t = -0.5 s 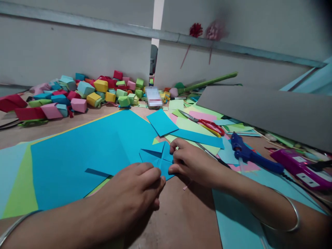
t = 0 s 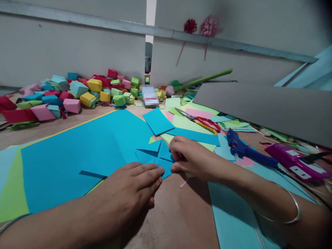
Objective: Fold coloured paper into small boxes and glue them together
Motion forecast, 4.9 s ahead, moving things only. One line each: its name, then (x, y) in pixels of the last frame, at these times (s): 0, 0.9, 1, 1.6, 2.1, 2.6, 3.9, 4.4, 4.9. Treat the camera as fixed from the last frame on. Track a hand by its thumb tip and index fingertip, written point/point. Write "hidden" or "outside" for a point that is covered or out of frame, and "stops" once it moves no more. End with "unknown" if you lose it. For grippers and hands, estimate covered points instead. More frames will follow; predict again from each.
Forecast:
folded blue paper piece: (155, 160) (154, 161) (154, 161) (154, 161) (153, 159) (153, 158) (149, 145) (147, 147) (148, 147)
left hand: (157, 196)/(166, 180) (154, 190)/(158, 190) (153, 188)/(155, 189) (141, 172)/(152, 167) (141, 156)/(147, 153) (146, 160)/(151, 143) (150, 150)/(146, 154) (145, 145)/(140, 153) (148, 148)/(143, 154)
right hand: (171, 168)/(178, 161) (176, 170)/(173, 177) (173, 170)/(173, 177) (164, 164)/(163, 168) (162, 159)/(161, 160) (162, 159)/(161, 161) (165, 152)/(170, 153) (167, 148)/(173, 163) (165, 149)/(174, 149)

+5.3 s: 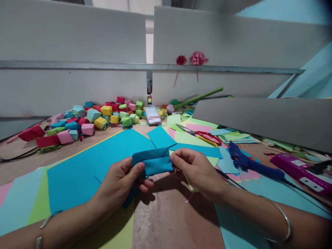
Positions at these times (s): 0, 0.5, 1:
right hand: (168, 159)/(172, 164) (167, 163)/(173, 162) (167, 165)/(174, 164)

